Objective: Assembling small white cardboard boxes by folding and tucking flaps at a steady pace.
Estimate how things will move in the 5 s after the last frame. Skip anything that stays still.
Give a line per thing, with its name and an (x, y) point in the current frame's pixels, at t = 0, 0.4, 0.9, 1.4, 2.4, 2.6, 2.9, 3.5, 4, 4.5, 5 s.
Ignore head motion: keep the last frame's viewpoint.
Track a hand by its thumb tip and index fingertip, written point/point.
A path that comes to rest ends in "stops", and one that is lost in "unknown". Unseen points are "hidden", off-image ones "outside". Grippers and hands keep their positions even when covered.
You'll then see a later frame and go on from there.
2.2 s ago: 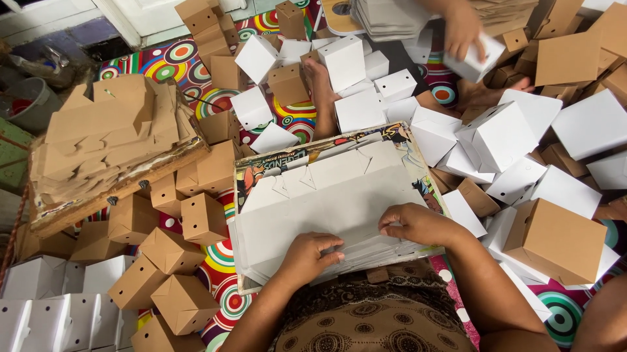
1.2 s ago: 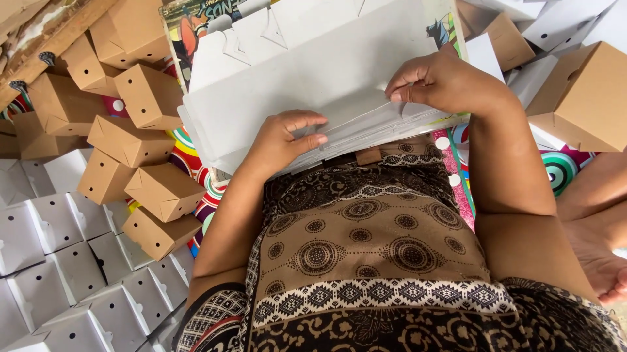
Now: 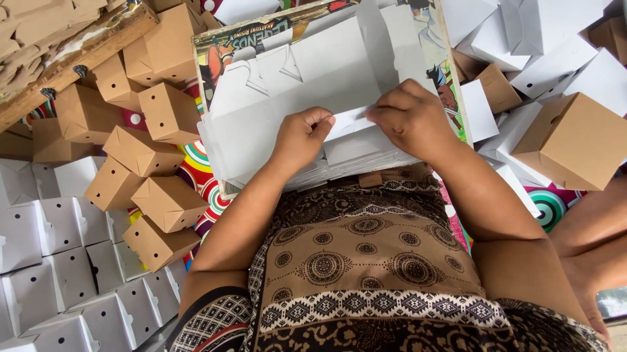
white cardboard folding box: (323, 103) (322, 104) (322, 102) (317, 92) (298, 68) (301, 71) (311, 92) (345, 103) (330, 72) (341, 69) (343, 86)
left hand: (325, 121)/(333, 126) (326, 122)/(336, 118) (336, 128)/(346, 116) (343, 128)/(347, 126) (278, 77)/(273, 80) (279, 79)/(274, 84) (322, 106)/(308, 90) (339, 150)/(338, 114) (303, 142)/(317, 124) (332, 109)/(329, 115) (337, 112)/(343, 123)
right hand: (370, 107)/(373, 115) (384, 102)/(389, 110) (376, 115)/(374, 126) (375, 114)/(358, 119) (359, 102)/(345, 103) (378, 107)/(359, 104) (370, 97)/(354, 87) (361, 34)/(355, 35) (374, 38)/(370, 40) (448, 106)/(444, 99) (381, 88)/(379, 73)

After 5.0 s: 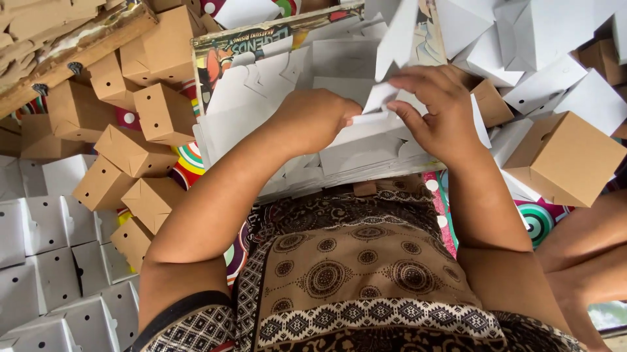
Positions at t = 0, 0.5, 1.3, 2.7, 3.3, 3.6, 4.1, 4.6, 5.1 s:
white cardboard folding box: (353, 93) (365, 87) (356, 109) (298, 88) (295, 102) (336, 85) (346, 98) (352, 99) (354, 98)
left hand: (344, 118)/(349, 129) (341, 107)/(344, 113) (357, 120)/(361, 118) (304, 84)/(299, 85) (350, 117)/(340, 88) (366, 126)/(357, 85) (299, 105)/(275, 68) (311, 107)/(312, 88) (330, 145)/(296, 73)
right hand: (391, 96)/(390, 82) (397, 89)/(397, 90) (388, 109)/(386, 121) (350, 102)/(343, 97) (338, 116)/(357, 59) (371, 103)/(385, 79) (413, 89)/(434, 76) (387, 104)/(385, 87) (373, 130)/(406, 61)

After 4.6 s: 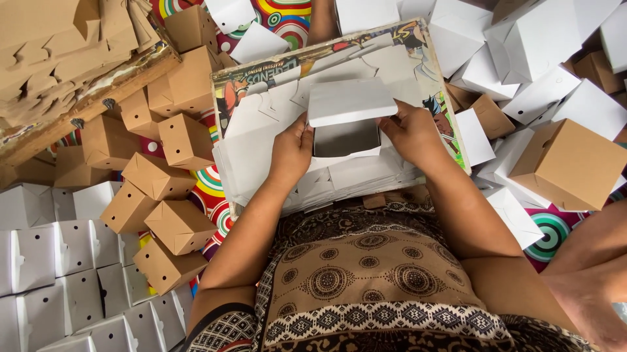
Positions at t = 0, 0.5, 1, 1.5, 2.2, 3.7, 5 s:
white cardboard folding box: (347, 119) (347, 118) (344, 119) (393, 94) hidden hidden hidden
white cardboard folding box: (318, 147) (318, 147) (318, 147) (318, 147) (326, 133) (325, 121) (302, 86)
left hand: (309, 128)/(310, 111) (328, 162)/(294, 99) (328, 155)/(327, 124) (304, 154)/(303, 129) (344, 188)/(345, 168) (328, 138)/(335, 135) (284, 82)/(284, 81)
right hand: (379, 122)/(377, 107) (367, 146)/(392, 83) (368, 130)/(376, 98) (438, 53)/(430, 58) (391, 159)/(384, 130) (393, 107)/(397, 120) (350, 137)/(359, 115)

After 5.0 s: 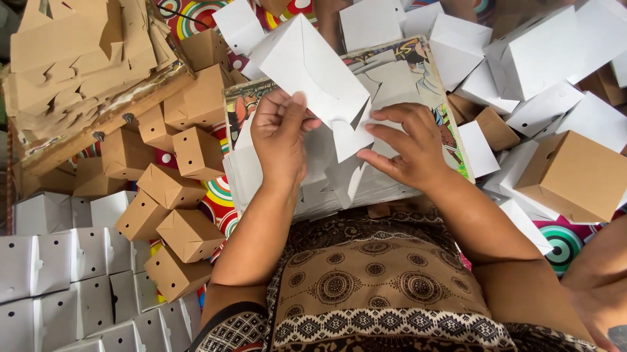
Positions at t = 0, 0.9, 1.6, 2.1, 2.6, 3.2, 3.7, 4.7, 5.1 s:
white cardboard folding box: (313, 98) (319, 115) (386, 130) (382, 128) (387, 112) (371, 117) (375, 118) (321, 106) (321, 115)
left hand: (296, 95)/(296, 95) (320, 116)/(311, 120) (371, 160)/(365, 126) (332, 187)/(343, 166) (340, 160)/(348, 156) (346, 151)/(362, 150) (349, 137)/(360, 138) (312, 103)/(311, 109) (321, 120)/(309, 131)
right hand: (358, 148)/(367, 127) (368, 129)/(363, 136) (385, 88)/(385, 85) (380, 96)/(383, 92) (462, 71)/(457, 71) (406, 118)/(407, 115) (409, 107)/(415, 108) (345, 168)/(361, 139) (361, 144)/(356, 143)

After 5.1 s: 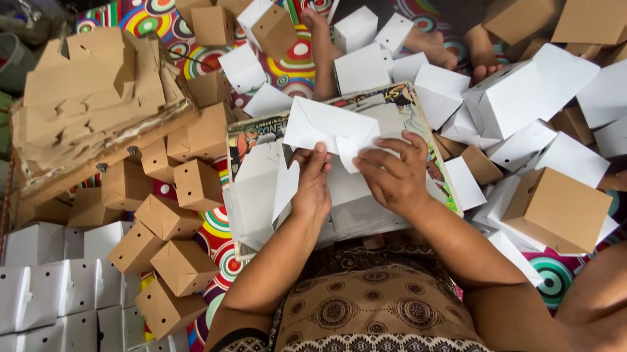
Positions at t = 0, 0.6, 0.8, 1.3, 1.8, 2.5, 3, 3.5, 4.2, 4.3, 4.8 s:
white cardboard folding box: (323, 137) (339, 144) (325, 154) (345, 167) (341, 178) (334, 172) (337, 170) (335, 178) stops
left hand: (321, 143)/(309, 154) (348, 153)/(336, 161) (340, 151)/(329, 155) (355, 198)/(350, 201) (303, 190)/(295, 167) (305, 181)/(299, 168) (306, 183)/(306, 178) (303, 183)/(304, 171) (300, 187)/(305, 203) (304, 186)/(308, 191) (308, 180)/(308, 178)
right hand: (359, 165)/(354, 164) (369, 151)/(366, 146) (360, 161)/(363, 145) (387, 161)/(393, 164) (378, 153)/(374, 152) (367, 169)/(365, 170) (364, 168)/(368, 166) (370, 167)/(367, 168) (375, 176)/(376, 179) (373, 177)/(375, 181) (365, 168)/(377, 171)

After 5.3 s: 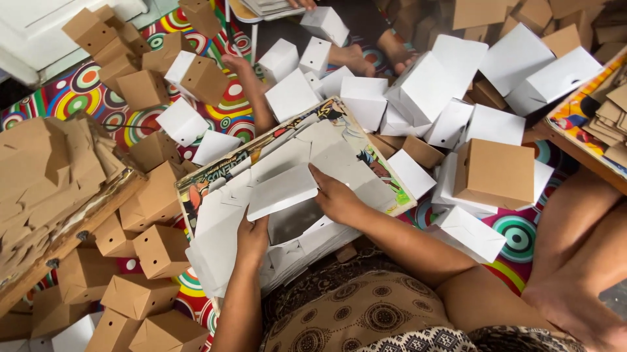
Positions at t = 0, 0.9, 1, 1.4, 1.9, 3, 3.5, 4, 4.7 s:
white cardboard folding box: (286, 202) (280, 199) (281, 199) (282, 198) (289, 194) (304, 205) hidden hidden hidden
left hand: (266, 206)/(258, 200) (257, 225)/(257, 222) (256, 227)/(257, 225) (265, 230)/(242, 216) (282, 235)/(264, 203) (278, 247)/(249, 215) (294, 253)/(276, 221) (308, 248)/(297, 225) (300, 248)/(292, 227)
right hand: (315, 190)/(312, 165) (317, 191)/(316, 188) (317, 192)/(317, 191) (310, 206)/(314, 163) (310, 211)/(303, 185) (331, 192)/(330, 176) unknown

